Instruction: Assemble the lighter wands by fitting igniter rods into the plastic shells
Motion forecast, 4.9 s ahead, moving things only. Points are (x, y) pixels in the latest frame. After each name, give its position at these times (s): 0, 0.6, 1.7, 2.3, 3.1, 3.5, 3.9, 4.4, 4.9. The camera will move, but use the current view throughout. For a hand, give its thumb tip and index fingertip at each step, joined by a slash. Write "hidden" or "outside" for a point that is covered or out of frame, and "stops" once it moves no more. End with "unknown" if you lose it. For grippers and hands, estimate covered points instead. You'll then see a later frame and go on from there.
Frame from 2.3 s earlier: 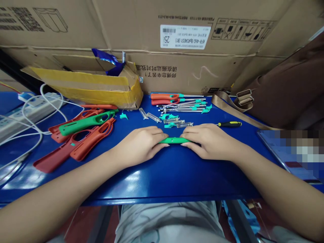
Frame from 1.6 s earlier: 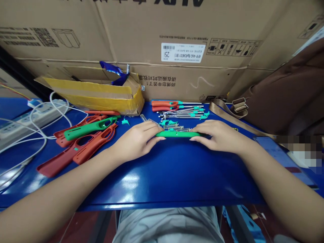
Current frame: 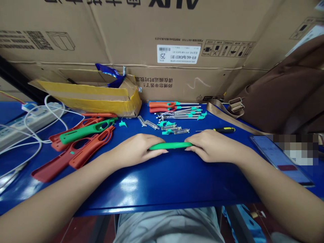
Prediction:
green lighter wand: (175, 145) (167, 133) (170, 137) (170, 141) (174, 137) (177, 142) (180, 145) (180, 144) (173, 149)
black and yellow screwdriver: (221, 130) (221, 130) (221, 130) (221, 130) (221, 130) (221, 130) (221, 130) (196, 113) (117, 121)
left hand: (167, 154)/(168, 149) (158, 138)/(157, 136) (165, 142)/(158, 150) (164, 147)/(161, 148) (165, 144)/(169, 138) (164, 149)/(168, 140) (162, 151)/(166, 142) (164, 151)/(166, 143) (166, 156)/(171, 147)
right hand: (188, 148)/(193, 152) (197, 137)/(196, 131) (186, 140)/(183, 138) (186, 142)/(184, 143) (187, 139)/(187, 137) (194, 143)/(196, 140) (213, 129)/(208, 124) (201, 121)/(198, 119) (144, 123)/(138, 120)

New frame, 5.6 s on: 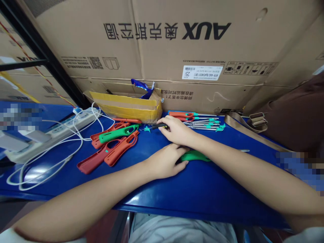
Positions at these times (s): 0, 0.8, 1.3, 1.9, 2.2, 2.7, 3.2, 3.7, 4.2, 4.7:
green lighter wand: (195, 157) (198, 159) (202, 157) (208, 155) (208, 155) (208, 155) (208, 155) (204, 156) (205, 158) (203, 161)
black and yellow screwdriver: (161, 126) (168, 130) (183, 124) (221, 129) (218, 131) (220, 131) (220, 134) (226, 144) (223, 141) (221, 147)
left hand: (188, 162)/(193, 152) (191, 167)/(196, 155) (192, 165)/(196, 153) (193, 149)/(190, 142) (193, 148)/(191, 146) (192, 149)/(190, 149) (190, 151)/(191, 153) (191, 156)/(192, 157) (194, 168)/(197, 154) (195, 172)/(198, 159)
right hand: (160, 128)/(156, 125) (164, 131)/(161, 129) (183, 122)/(183, 123) (223, 117)/(223, 126) (220, 119)/(219, 128) (223, 118)/(222, 127) (224, 119)/(221, 127) (229, 142)/(217, 144) (226, 128)/(219, 137) (226, 143)/(216, 146)

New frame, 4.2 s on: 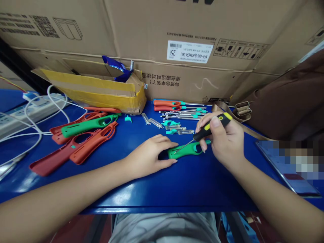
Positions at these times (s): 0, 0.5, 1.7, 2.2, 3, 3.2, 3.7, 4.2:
green lighter wand: (188, 150) (187, 153) (185, 153) (181, 155) (185, 153) (185, 154) (186, 153) (188, 152)
black and yellow screwdriver: (205, 132) (203, 139) (200, 140) (195, 141) (186, 134) (179, 135) (190, 139) (189, 140)
left hand: (177, 161)/(181, 146) (178, 165)/(182, 151) (178, 164)/(182, 151) (178, 163)/(180, 155) (180, 164)/(181, 155) (179, 165)/(180, 154) (181, 165)/(183, 154) (181, 164)/(184, 154)
right hand: (210, 116)/(203, 127) (210, 134)/(199, 137) (191, 140)/(199, 116) (182, 150)/(192, 120) (179, 140)/(170, 117) (174, 141)/(164, 123) (188, 138)/(177, 121) (194, 140)/(180, 128)

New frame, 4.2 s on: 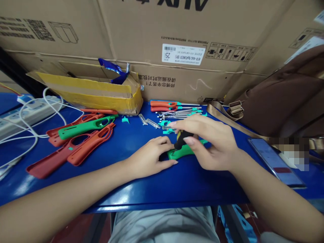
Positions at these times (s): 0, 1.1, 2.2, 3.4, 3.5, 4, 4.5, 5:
black and yellow screwdriver: hidden hidden hidden hidden hidden hidden (228, 104) (217, 134)
left hand: (178, 163)/(180, 152) (175, 163)/(179, 154) (176, 163)/(179, 153) (175, 162)/(179, 153) (176, 162)/(179, 154) (177, 163)/(179, 156) (168, 162)/(169, 152) (163, 152)/(167, 146)
right hand: (187, 138)/(174, 127) (185, 138)/(170, 122) (183, 137)/(170, 121) (182, 142)/(171, 130) (177, 144)/(174, 130) (182, 141)/(171, 137) (220, 106)/(220, 95) (221, 138)/(214, 135)

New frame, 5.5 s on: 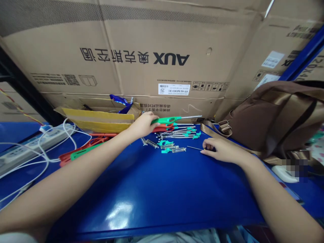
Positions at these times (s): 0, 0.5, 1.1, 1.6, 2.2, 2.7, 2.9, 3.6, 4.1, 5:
black and yellow screwdriver: (205, 149) (205, 149) (197, 149) (197, 149) (197, 149) (197, 149) (197, 149) (197, 149) hidden hidden
red shell half: (97, 169) (97, 169) (97, 169) (97, 169) (165, 182) (171, 172) (172, 172) (173, 172) (173, 172) (167, 170)
red shell half: hidden hidden hidden hidden (166, 180) (172, 170) (172, 170) (171, 159) (172, 160) (166, 156)
metal igniter rod with wires: hidden hidden hidden hidden hidden (188, 136) (198, 132) (195, 140) (192, 146) (188, 147)
left hand: (159, 123)/(159, 120) (162, 123)/(161, 118) (147, 155)/(150, 149) (123, 162)/(135, 149) (158, 192)/(167, 169) (167, 179)/(170, 167) (165, 177)/(169, 169) (164, 157)/(168, 155) (171, 179)/(168, 168) (157, 164)/(160, 160)
right hand: (202, 151)/(205, 152) (199, 151)/(204, 152) (193, 148)/(189, 142) (188, 142)/(183, 137) (188, 142)/(187, 139) (194, 140)/(193, 140) (197, 136)/(202, 136) (194, 141)/(206, 148) (191, 148)/(199, 150) (192, 149)/(197, 152)

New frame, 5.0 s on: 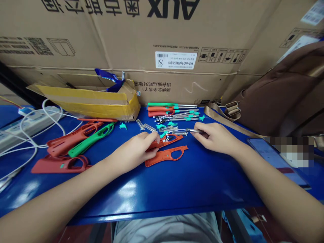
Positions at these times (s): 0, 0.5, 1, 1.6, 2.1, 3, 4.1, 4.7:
red shell half: (166, 156) (173, 152) (172, 147) (172, 141) stops
red shell half: (165, 141) (176, 168) (176, 170) (176, 169) (170, 156) stops
metal igniter rod with wires: (190, 131) (193, 127) (190, 132) (190, 129) (190, 133) (189, 148) (189, 155) (190, 160)
left hand: (155, 150)/(157, 145) (163, 174)/(167, 172) (168, 172)/(169, 160) (173, 184)/(174, 163) (161, 161)/(164, 153) (165, 149)/(168, 145) (165, 151)/(169, 150) (165, 154)/(168, 152)
right hand: (194, 134)/(200, 137) (197, 131)/(198, 133) (190, 135)/(192, 135) (193, 131)/(191, 132) (193, 136)/(190, 136) (189, 152)/(193, 150) (193, 157)/(187, 157) (197, 162)/(185, 164)

